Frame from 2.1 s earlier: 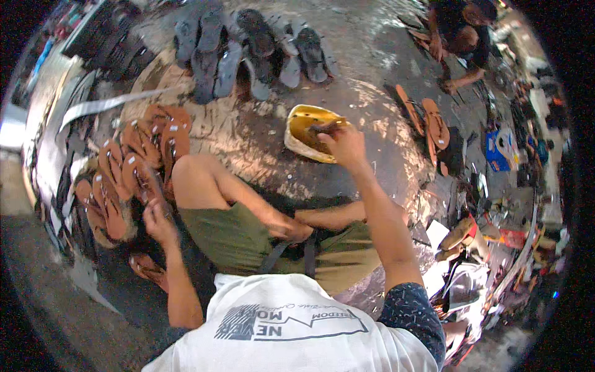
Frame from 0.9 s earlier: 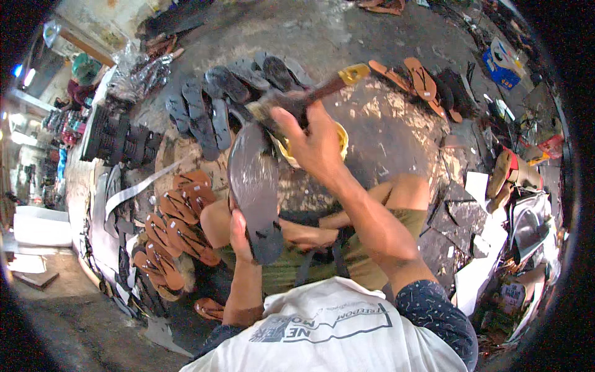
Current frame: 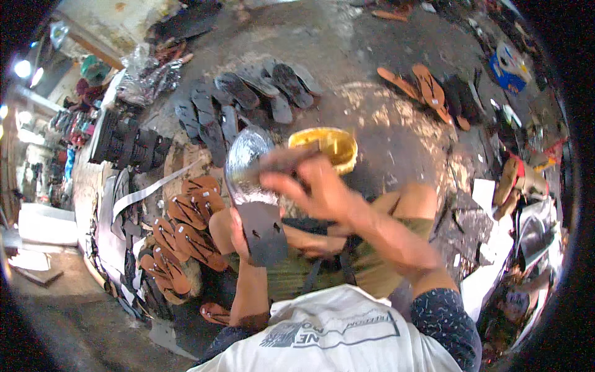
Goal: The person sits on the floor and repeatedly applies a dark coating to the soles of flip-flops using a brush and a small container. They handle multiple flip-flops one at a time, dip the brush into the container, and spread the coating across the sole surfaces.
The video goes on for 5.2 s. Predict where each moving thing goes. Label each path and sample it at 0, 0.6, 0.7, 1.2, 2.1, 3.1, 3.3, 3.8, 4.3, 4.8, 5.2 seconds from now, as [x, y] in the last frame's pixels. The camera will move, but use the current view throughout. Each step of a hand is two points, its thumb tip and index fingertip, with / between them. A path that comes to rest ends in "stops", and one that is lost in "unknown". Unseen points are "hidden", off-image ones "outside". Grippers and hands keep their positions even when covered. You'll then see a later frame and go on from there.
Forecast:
brush with yellow-tipped handle: [284, 162] [280, 160] [277, 165] [311, 186] [305, 161] [292, 162] [301, 207] [418, 157] [412, 128] [329, 142] [421, 95]
brown flip-flop with dark sole: [256, 195] [258, 179] [250, 171] [232, 166] [262, 166] [253, 162] [245, 163] [215, 105] [209, 103] stops
brown flip-flop with dark sole: [210, 198] [210, 198] [210, 198] [210, 198] [210, 198] [210, 198] [210, 198] [210, 198] [210, 198] [192, 219] [199, 231]
left hand: [228, 217]/[254, 201] [227, 182]/[244, 161] [224, 176]/[240, 156] [204, 176]/[222, 150] [235, 174]/[252, 152] [222, 177]/[239, 153] [219, 165]/[248, 150] [207, 124]/[217, 117] [200, 228]/[195, 228] [205, 243]/[193, 234] [212, 244]/[198, 231]
right hand: [267, 186]/[270, 167] [264, 181]/[260, 172] [261, 205]/[256, 192] [271, 195]/[276, 181] [276, 186]/[275, 166] [266, 180]/[266, 162] [277, 227]/[271, 210] [396, 166]/[404, 151] [401, 150]/[412, 132] [329, 148]/[334, 139] [407, 106]/[408, 96]

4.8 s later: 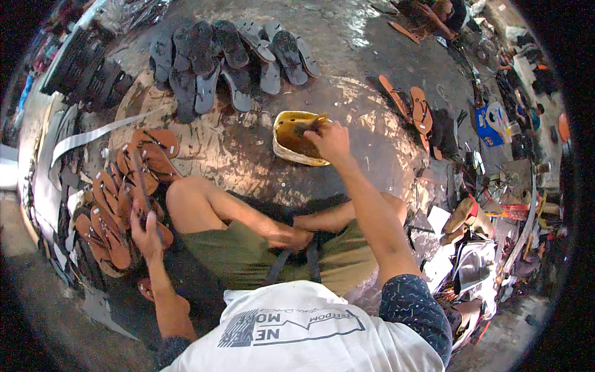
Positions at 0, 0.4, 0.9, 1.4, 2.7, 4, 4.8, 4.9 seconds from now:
brush with yellow-tipped handle: [310, 126] [426, 120] [289, 175] [344, 103] [275, 175] [286, 166] [406, 160] [401, 148]
brown flip-flop with dark sole: [141, 186] [156, 208] [235, 181] [244, 190] [226, 136] [235, 126] [237, 77] [239, 54]
left hand: [150, 214]/[137, 201] [164, 220]/[147, 201] [190, 192]/[223, 169] [187, 214]/[215, 177] [197, 145]/[233, 126] [202, 154]/[236, 124] [218, 81]/[233, 76] [202, 91]/[213, 93]
right hand: [309, 132]/[315, 125] [411, 124]/[412, 115] [244, 190]/[251, 164] [306, 110]/[309, 95] [251, 204]/[249, 187] [252, 194]/[259, 170] [389, 154]/[388, 152] [383, 148]/[384, 150]

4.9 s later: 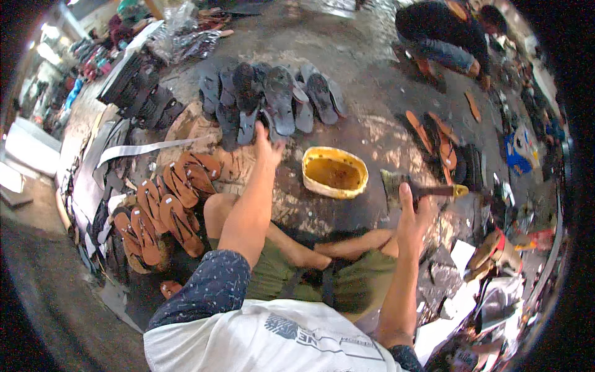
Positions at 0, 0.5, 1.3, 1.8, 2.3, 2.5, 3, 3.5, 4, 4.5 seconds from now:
brush with yellow-tipped handle: [423, 190] [418, 178] [443, 170] [338, 188] [370, 158] [345, 154] [355, 142] [319, 215] [331, 154] [311, 230]
brown flip-flop with dark sole: [181, 225] [181, 225] [191, 202] [282, 196] [278, 205] [269, 196] [278, 201] [258, 164] [268, 163] [262, 154]
left hand: [257, 125]/[266, 129] [180, 224]/[173, 229] [193, 215]/[190, 202] [258, 188]/[291, 179] [251, 209]/[276, 188] [235, 200]/[267, 181] [259, 207]/[273, 186] [228, 163]/[268, 145] [233, 164]/[267, 144] [240, 149]/[274, 136]
right hand: [404, 188]/[408, 192] [394, 182]/[399, 171] [427, 175]/[435, 166] [299, 195]/[310, 178] [335, 163]/[346, 150] [312, 174]/[319, 157] [318, 156]/[323, 139] [284, 229]/[294, 205] [291, 175]/[298, 160] [275, 244]/[279, 220]

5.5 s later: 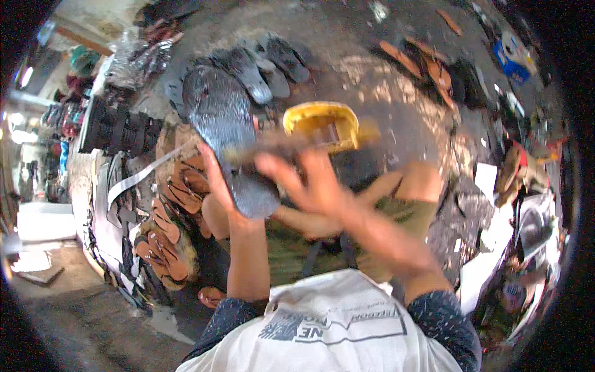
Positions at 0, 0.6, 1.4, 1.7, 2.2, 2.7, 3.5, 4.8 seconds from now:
brush with yellow-tipped handle: [297, 142] [328, 47] [426, 123] [423, 103] [422, 77] [322, 120] [310, 114] [335, 100]
brown flip-flop with dark sole: [229, 139] [272, 169] [218, 75] stops
brown flip-flop with dark sole: [212, 298] [212, 298] [212, 298] [212, 298] [209, 299] [202, 298] [279, 182] [268, 172]
left hand: [200, 149]/[229, 122] [247, 178]/[262, 150] [176, 139]/[190, 127] [223, 253]/[199, 257] [228, 286]/[230, 291] [209, 289]/[199, 291] [241, 172]/[270, 154] [239, 192]/[240, 161]
right hand: [264, 171]/[267, 150] [285, 66]/[296, 54] [406, 122]/[418, 121] [411, 118]/[410, 95] [408, 95]/[402, 76] [319, 124]/[323, 113] [275, 131]/[282, 111] [293, 118]/[300, 106]

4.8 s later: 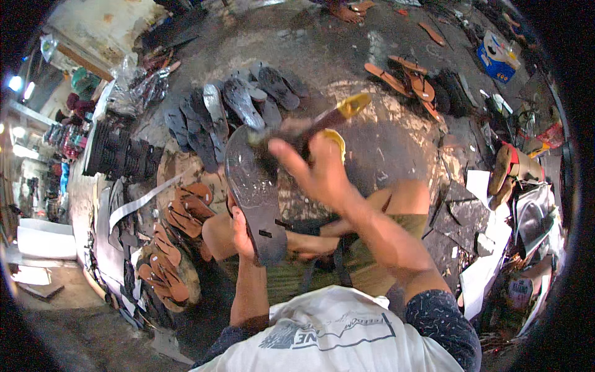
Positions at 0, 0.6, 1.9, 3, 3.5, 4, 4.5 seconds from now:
brush with yellow-tipped handle: [311, 126] [291, 138] [300, 207] [311, 226] [398, 156] [445, 159] [418, 129]
brown flip-flop with dark sole: [256, 195] [255, 197] [228, 173] [239, 176] [213, 127] [247, 98] [248, 74]
left hand: [233, 215]/[233, 187] [223, 205]/[244, 183] [205, 170]/[231, 146] [217, 175]/[237, 158] [197, 135]/[214, 123] [234, 97]/[245, 90] [199, 124]/[210, 134]
right hand: [274, 146]/[281, 135] [261, 163]/[264, 145] [268, 229]/[264, 208] [283, 242]/[276, 224] [370, 164]/[380, 153] [429, 153]/[432, 152] [401, 127]/[406, 124]

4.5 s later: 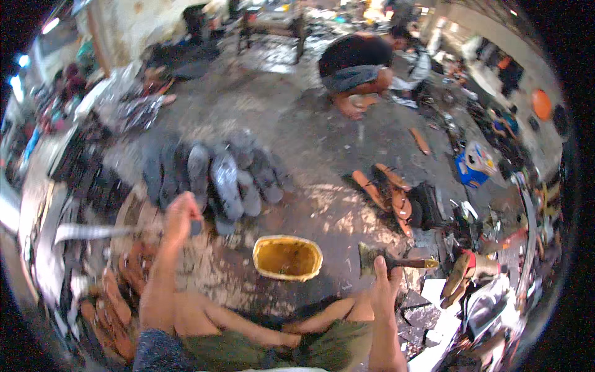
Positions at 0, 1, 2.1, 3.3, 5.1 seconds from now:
brush with yellow-tipped handle: [397, 261] [293, 245] [301, 245] [300, 301] [300, 273]
brown flip-flop with dark sole: [133, 272] [137, 278] [248, 313] [232, 300] [251, 293]
left hand: [187, 196]/[194, 208] [127, 264]/[117, 257] [224, 313]/[240, 290] [210, 312]/[227, 287] [220, 290]/[252, 276]
right hand: [384, 259]/[387, 253] [290, 252]/[298, 244] [261, 269]/[272, 250] [263, 310]/[266, 293] [267, 296]/[267, 282]

